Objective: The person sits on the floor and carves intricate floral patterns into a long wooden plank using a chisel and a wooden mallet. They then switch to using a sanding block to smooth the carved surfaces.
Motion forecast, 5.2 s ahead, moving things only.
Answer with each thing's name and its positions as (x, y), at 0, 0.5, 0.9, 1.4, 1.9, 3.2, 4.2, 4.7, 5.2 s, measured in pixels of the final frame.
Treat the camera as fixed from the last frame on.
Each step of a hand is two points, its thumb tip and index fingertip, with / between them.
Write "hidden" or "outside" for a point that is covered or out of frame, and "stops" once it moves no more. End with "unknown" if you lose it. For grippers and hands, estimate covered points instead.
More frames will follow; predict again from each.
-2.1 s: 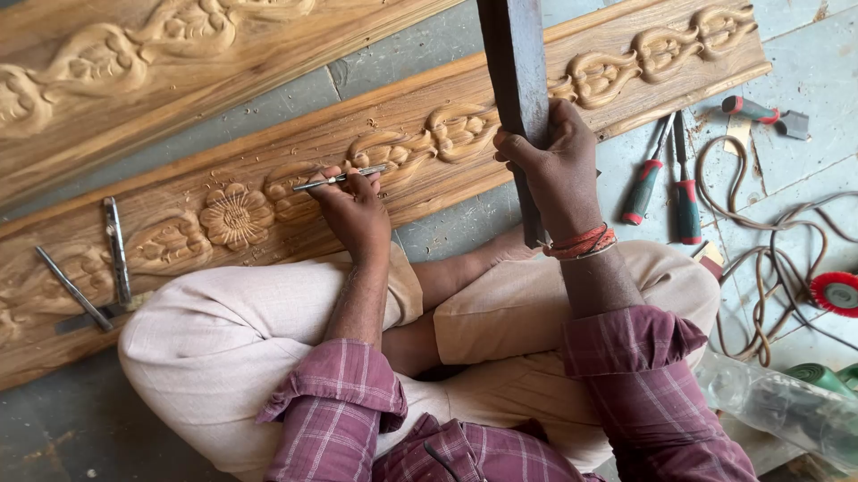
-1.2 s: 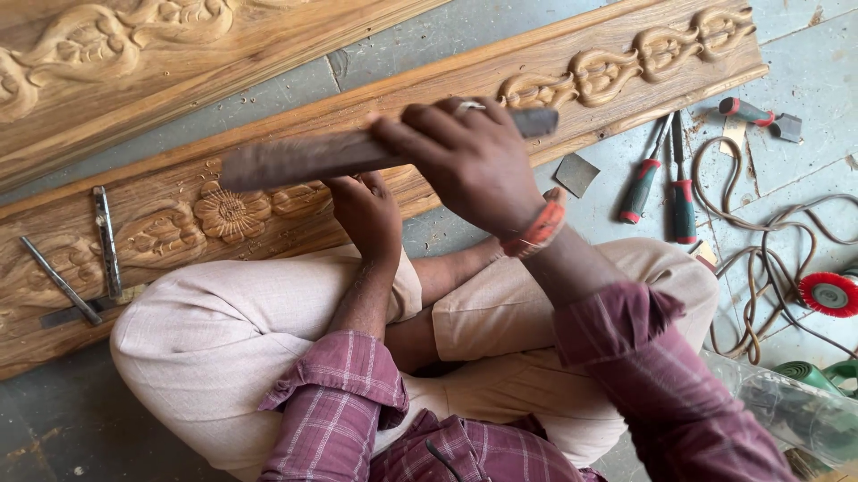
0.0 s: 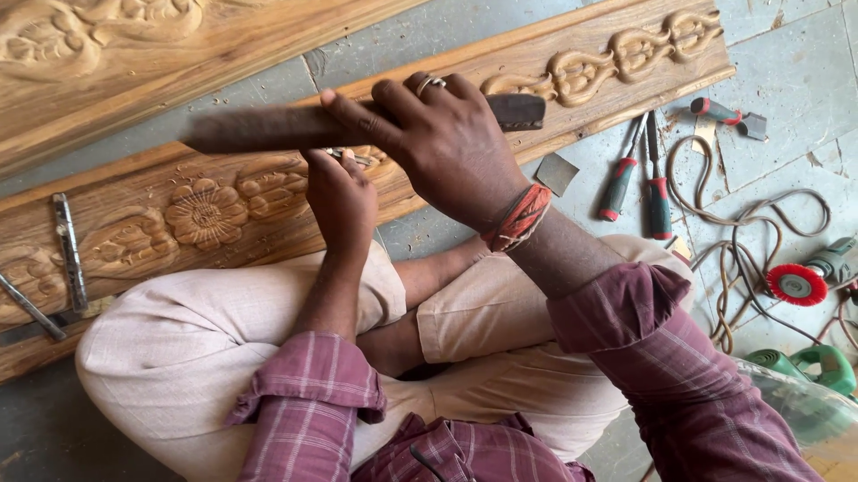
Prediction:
dark wooden mallet stick: (362, 123) (405, 119) (398, 103) (422, 113) (417, 105) (325, 158) (338, 124) (358, 131) (353, 119)
thin steel carving chisel: (346, 155) (354, 153) (350, 138) (361, 140) (341, 147) (314, 172) (317, 156) (337, 164) (332, 150)
left hand: (350, 159)/(324, 146) (350, 144)/(326, 121) (360, 143)/(351, 129) (367, 138)/(360, 120) (338, 136)/(335, 134) (328, 171)/(307, 167) (330, 159)/(312, 148) (336, 160)/(315, 149) (339, 154)/(332, 145)
right hand: (389, 134)/(330, 93) (413, 123)/(364, 81) (421, 123)/(387, 63) (436, 133)/(409, 78) (443, 149)/(436, 74) (362, 188)/(324, 134) (351, 128)/(286, 100) (375, 125)/(308, 105) (383, 135)/(342, 81)

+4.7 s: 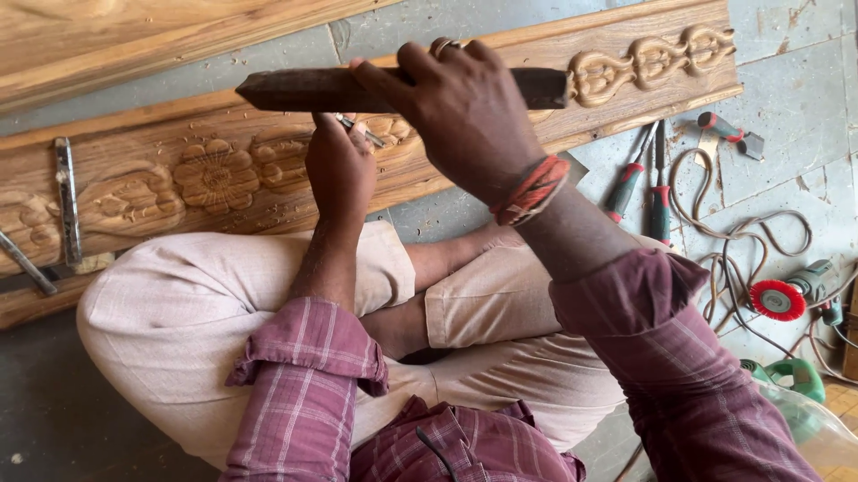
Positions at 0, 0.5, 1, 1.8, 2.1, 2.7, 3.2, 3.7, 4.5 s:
dark wooden mallet stick: (402, 90) (402, 75) (424, 75) (495, 68) (531, 82) (507, 85) (493, 88) (391, 78) (373, 60)
thin steel carving chisel: (357, 130) (355, 114) (368, 110) (318, 104) (311, 130) (324, 132) (326, 129) (340, 135) (315, 130)
left hand: (356, 126)/(336, 111) (362, 119)/(355, 109) (371, 117)/(373, 109) (326, 93)/(313, 92) (323, 122)/(314, 122) (337, 122)/(336, 114) (339, 119)/(342, 111) (350, 109)/(342, 120) (330, 111)/(338, 121)
right hand: (419, 86)/(355, 55) (428, 97)/(399, 31) (443, 111)/(437, 38) (488, 132)/(517, 55) (522, 114)/(523, 89) (500, 109)/(504, 78) (485, 116)/(493, 81) (397, 86)/(352, 52) (358, 71)/(324, 43)

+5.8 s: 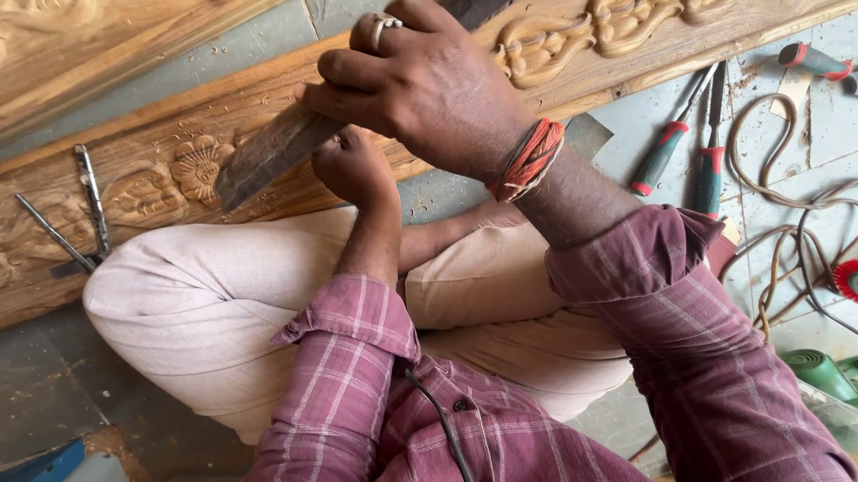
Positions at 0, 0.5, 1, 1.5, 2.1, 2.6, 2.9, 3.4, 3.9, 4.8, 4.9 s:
dark wooden mallet stick: (351, 96) (367, 99) (371, 96) (418, 71) (419, 52) (394, 65) (360, 78) (271, 90) (289, 99) (286, 103) (293, 110)
thin steel carving chisel: hidden hidden hidden (323, 128) (328, 132) (330, 131) (331, 131) (333, 132) (350, 125) (326, 139) (324, 140)
left hand: (346, 126)/(351, 120) (347, 106)/(348, 116) (348, 102)/(345, 112) (337, 109)/(357, 104) (339, 121)/(343, 118) (342, 122)/(346, 119) (342, 120)/(350, 117) (345, 122)/(353, 114) (342, 122)/(357, 122) (345, 124)/(367, 133) (338, 123)/(359, 130)
right hand: (357, 115)/(316, 96) (365, 107)/(334, 93) (383, 92)/(356, 83) (416, 68)/(385, 35) (430, 100)/(427, 19) (416, 112)/(405, 36) (402, 120)/(381, 50) (311, 83)/(268, 72) (311, 94)/(279, 79) (308, 100)/(284, 82) (319, 99)/(296, 78)

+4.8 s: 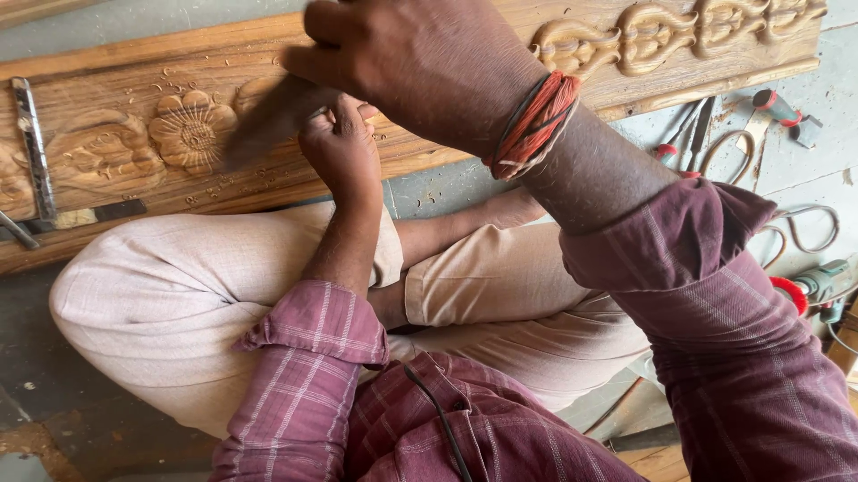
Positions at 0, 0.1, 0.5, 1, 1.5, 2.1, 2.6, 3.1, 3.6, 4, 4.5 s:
dark wooden mallet stick: (315, 83) (322, 93) (318, 83) (344, 94) (351, 102) (361, 82) (363, 85) (538, 16) outside outside outside
thin steel carving chisel: (322, 111) (320, 112) (311, 117) (334, 113) hidden hidden hidden (268, 31) (433, 91) (480, 93) (509, 90)
small reddish sanding block: (724, 291) (724, 291) (724, 291) (724, 291) (724, 291) (724, 291) (724, 291) (724, 291) (724, 291) (738, 276) (747, 265)
left hand: (346, 97)/(369, 110) (339, 96)/(360, 105) (336, 91)/(354, 102) (337, 83)/(331, 74) (338, 70)/(339, 75) (333, 56)/(327, 64) (330, 65)/(322, 64) (281, 19)/outside (443, 108)/(435, 61) (483, 111)/(477, 83) (497, 117)/(494, 99)
right hand: (335, 78)/(307, 52) (347, 78)/(323, 48) (349, 76)/(295, 38) (368, 91)/(332, 66) (386, 84)/(353, 72) (387, 49)/(370, 54) (385, 56)/(360, 52) outside (614, 11)/(641, 2) (777, 26)/(769, 21) (694, 257)/(716, 255)

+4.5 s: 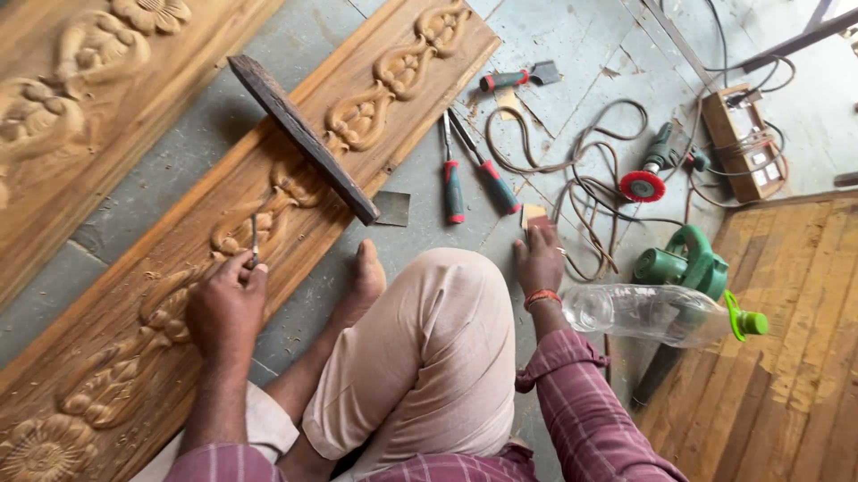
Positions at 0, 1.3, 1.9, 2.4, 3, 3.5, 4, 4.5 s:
thin steel carving chisel: (253, 248) (226, 241) stops
small reddish sanding block: (540, 228) (178, 393) outside (92, 248) (71, 335) outside outside outside
left hand: (258, 271)/(249, 260) (208, 332)/(256, 300) (134, 383)/(158, 356) outside outside outside outside outside
right hand: (516, 242)/(530, 229) (305, 302)/(278, 304) (133, 381)/(127, 351) (189, 243)/(192, 236) (155, 323)/(154, 309) (53, 330)/(39, 338) (28, 343)/(10, 349) (22, 370)/(4, 382)

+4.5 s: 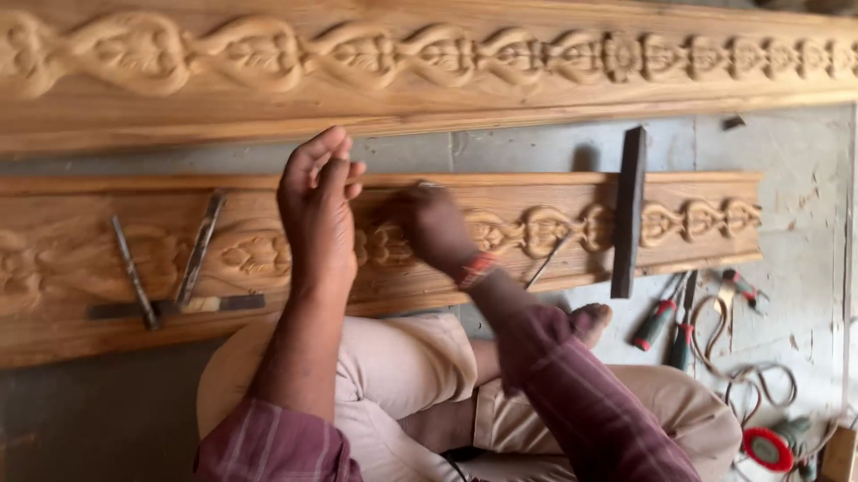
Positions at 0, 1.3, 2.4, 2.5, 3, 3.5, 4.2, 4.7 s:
small reddish sanding block: (389, 210) (421, 196) (383, 189) (407, 189) (389, 214) (364, 285) (461, 283) (456, 288)
left hand: (345, 144)/(342, 131) (336, 152)/(336, 128) (306, 163)/(307, 136) (303, 163)/(299, 134) (289, 159)/(285, 133) (308, 166)/(309, 137) (320, 169)/(323, 140) (312, 174)/(313, 147)
right hand: (391, 224)/(376, 221) (421, 226)/(412, 195) (396, 212)/(375, 190) (416, 207)/(399, 184) (401, 226)/(382, 218) (393, 311)/(385, 283) (474, 291)/(451, 287) (470, 296)/(446, 288)

